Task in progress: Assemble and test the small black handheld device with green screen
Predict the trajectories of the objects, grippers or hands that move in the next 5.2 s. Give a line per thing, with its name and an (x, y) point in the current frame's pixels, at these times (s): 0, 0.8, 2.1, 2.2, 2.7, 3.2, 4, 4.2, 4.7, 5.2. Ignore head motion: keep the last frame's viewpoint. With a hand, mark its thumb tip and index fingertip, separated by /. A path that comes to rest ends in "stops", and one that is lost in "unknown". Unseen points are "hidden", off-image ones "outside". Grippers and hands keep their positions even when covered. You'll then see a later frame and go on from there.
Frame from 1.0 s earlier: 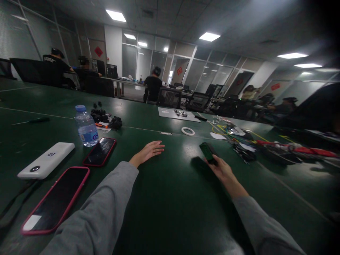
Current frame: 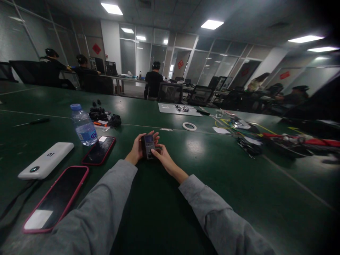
small black handheld device: (149, 147) (159, 141) (162, 144) stops
left hand: (146, 134)/(154, 131) (159, 143)/(159, 138) (159, 146)/(159, 138) (159, 146)/(158, 138) (160, 145)/(159, 138) stops
right hand: (153, 150)/(156, 146) (162, 146)/(163, 140) (165, 145)/(164, 140) (165, 145)/(165, 140) (165, 145)/(165, 140) (164, 147)/(165, 141) stops

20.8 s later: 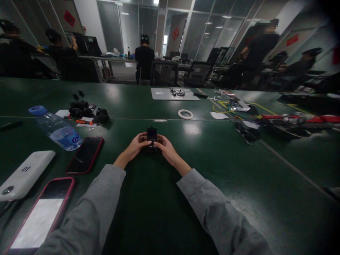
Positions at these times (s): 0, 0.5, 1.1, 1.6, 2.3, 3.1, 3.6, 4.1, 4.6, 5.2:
right hand: (156, 143)/(156, 135) (155, 144)/(155, 135) (155, 143)/(155, 135) (163, 141)/(159, 135) (163, 145)/(159, 144) (166, 143)/(161, 143) (166, 143)/(163, 143) (167, 143)/(164, 143) (167, 144)/(164, 144) (164, 145)/(160, 144)

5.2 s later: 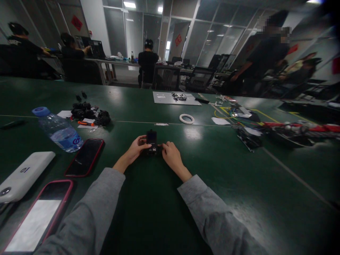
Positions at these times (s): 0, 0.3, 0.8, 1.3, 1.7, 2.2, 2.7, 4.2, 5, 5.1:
small black handheld device: (151, 142) (152, 142) (151, 143) (152, 142) (151, 142) (151, 143) (151, 142) (151, 154) (148, 154) (148, 156)
left hand: (150, 146)/(147, 136) (150, 146)/(147, 136) (150, 145)/(147, 136) (150, 145)/(147, 136) (150, 146)/(147, 136) (150, 145)/(148, 136) (150, 145)/(147, 136) (150, 156)/(145, 145) (147, 151)/(145, 142) (146, 150)/(145, 143)
right hand: (165, 149)/(161, 148) (164, 149)/(161, 150) (165, 149)/(160, 148) (166, 149)/(162, 146) (167, 148)/(163, 146) (168, 148)/(164, 146) (169, 148)/(166, 146) (163, 153)/(162, 152) (147, 164)/(154, 148) (147, 164)/(153, 148)

